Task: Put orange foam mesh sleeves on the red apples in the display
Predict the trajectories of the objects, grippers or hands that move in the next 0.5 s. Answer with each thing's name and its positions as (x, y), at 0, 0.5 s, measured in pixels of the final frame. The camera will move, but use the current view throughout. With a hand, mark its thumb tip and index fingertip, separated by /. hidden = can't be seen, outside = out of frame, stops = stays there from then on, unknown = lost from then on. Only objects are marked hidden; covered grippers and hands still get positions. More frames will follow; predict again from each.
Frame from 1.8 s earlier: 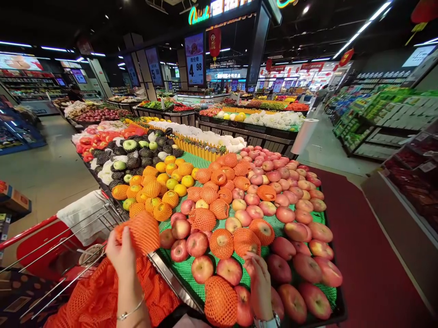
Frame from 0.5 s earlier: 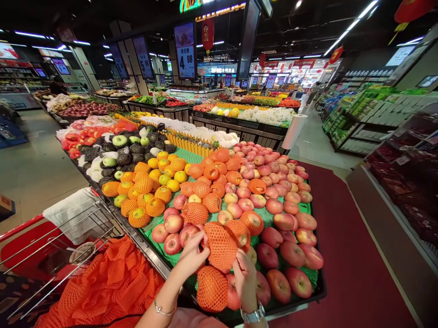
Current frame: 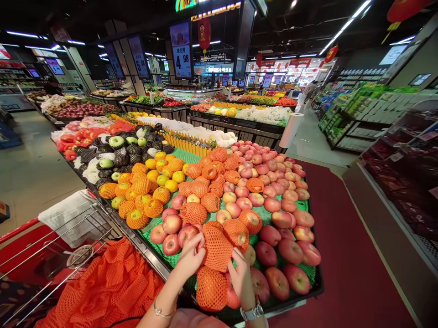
right hand: (230, 258)/(224, 256) (224, 266)/(218, 271)

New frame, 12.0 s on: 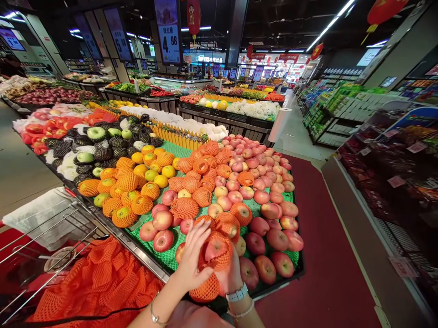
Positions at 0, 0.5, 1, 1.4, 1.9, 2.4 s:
orange foam mesh sleeve: (218, 254) (215, 257) (195, 239) (201, 247) (199, 248) (203, 244)
red apple: (216, 249) (215, 257) (198, 240) (203, 248) (199, 248) (203, 244)
left hand: (217, 268)/(214, 231) (223, 259)/(223, 249) (182, 226)/(188, 221) (192, 235)/(196, 233) unknown

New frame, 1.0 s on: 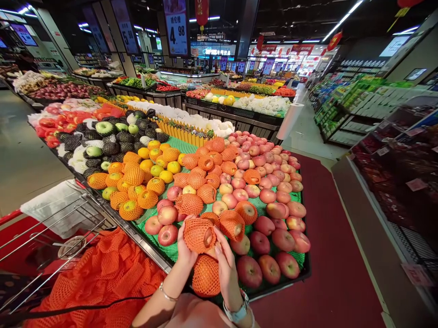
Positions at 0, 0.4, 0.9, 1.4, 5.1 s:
orange foam mesh sleeve: (199, 235) (205, 243) (203, 243) (207, 240) (221, 228)
red apple: (202, 236) (207, 244) (203, 244) (207, 240) (221, 228)
left hand: (187, 222)/(193, 217) (196, 230)/(200, 229) unknown
right hand: (218, 245)/(217, 229) (210, 247)/(212, 233) (203, 254)/(209, 229) (204, 252)/(218, 224) (219, 221)/(214, 217)

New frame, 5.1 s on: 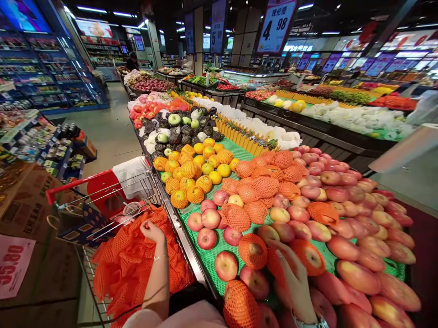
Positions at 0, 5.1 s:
left hand: (150, 215)/(148, 214) (243, 273)/(239, 273)

